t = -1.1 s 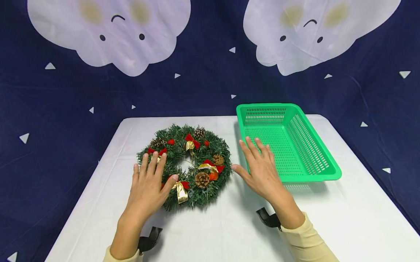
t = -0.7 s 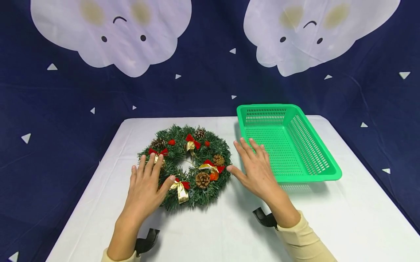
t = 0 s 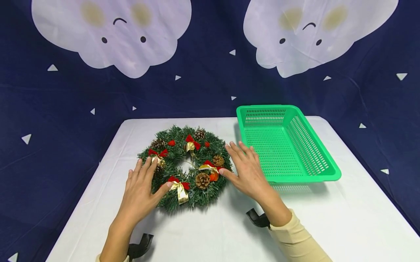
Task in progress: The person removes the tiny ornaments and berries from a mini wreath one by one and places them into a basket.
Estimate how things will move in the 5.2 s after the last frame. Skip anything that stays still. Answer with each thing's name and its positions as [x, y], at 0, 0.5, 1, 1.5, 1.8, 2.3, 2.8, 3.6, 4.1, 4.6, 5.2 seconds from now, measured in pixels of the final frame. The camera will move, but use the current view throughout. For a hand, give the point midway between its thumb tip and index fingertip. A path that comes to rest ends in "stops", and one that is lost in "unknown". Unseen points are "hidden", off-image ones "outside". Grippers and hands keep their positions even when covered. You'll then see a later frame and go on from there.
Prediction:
right hand: [223, 158] [219, 159] [215, 161] [208, 166] [205, 170] [202, 174] [200, 177] [200, 179] stops

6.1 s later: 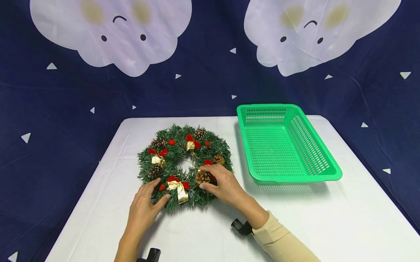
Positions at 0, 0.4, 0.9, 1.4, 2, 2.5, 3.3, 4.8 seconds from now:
large brown pine cone: [203, 177] [210, 169] [221, 161] [241, 152] [255, 150] [267, 149] [275, 146] [280, 147]
right hand: [201, 177] [207, 169] [219, 161] [239, 152] [252, 149] [266, 147] [273, 144] [276, 144]

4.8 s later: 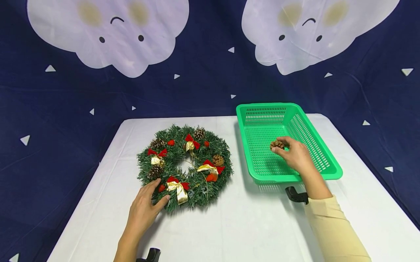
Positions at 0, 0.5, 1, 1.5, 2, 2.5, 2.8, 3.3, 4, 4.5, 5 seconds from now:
large brown pine cone: [278, 146] [280, 162] stops
right hand: [276, 143] [276, 145] [276, 142] [263, 142] [249, 143] [235, 145] [231, 146] [223, 148] [216, 155] stops

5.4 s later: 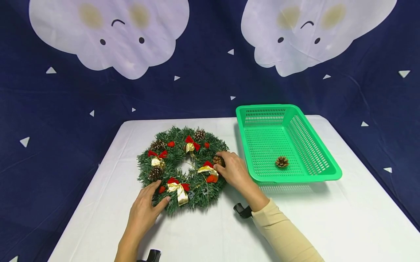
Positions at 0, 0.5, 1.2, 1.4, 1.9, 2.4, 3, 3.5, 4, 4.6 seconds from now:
small brown pine cone: [218, 161] [218, 161] [218, 157] [218, 155] [223, 151] [231, 146] [242, 142] [254, 142] [260, 145] [264, 147]
right hand: [215, 160] [215, 160] [215, 156] [216, 154] [221, 150] [230, 145] [241, 140] [253, 140] [259, 143] [263, 145]

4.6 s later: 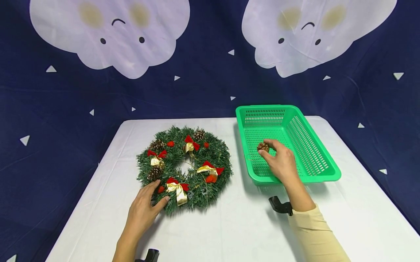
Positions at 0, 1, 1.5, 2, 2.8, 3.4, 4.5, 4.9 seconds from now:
small brown pine cone: [263, 148] [269, 149] [268, 151] [256, 155] stops
right hand: [263, 145] [268, 146] [266, 149] [266, 150] [265, 148] [261, 145] [226, 134] [219, 132]

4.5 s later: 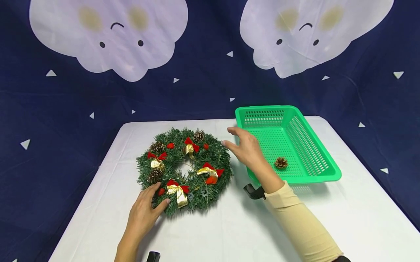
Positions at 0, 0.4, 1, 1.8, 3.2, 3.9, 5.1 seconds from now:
right hand: [226, 136] [219, 134] [209, 132] [198, 131] [195, 132] [195, 135] [194, 131]

